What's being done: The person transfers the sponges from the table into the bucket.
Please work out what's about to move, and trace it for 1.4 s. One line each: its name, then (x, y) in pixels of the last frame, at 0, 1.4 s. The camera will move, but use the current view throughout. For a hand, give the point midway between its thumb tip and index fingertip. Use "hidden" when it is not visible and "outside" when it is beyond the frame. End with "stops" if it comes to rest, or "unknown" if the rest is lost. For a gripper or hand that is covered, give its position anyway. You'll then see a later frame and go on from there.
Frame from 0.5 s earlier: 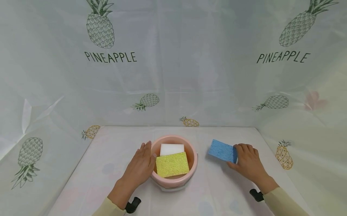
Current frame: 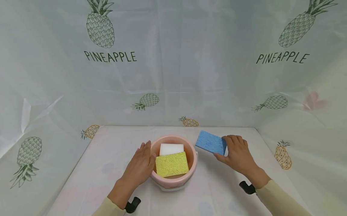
blue sponge: (211, 143) (172, 150)
right hand: (222, 150) (179, 151)

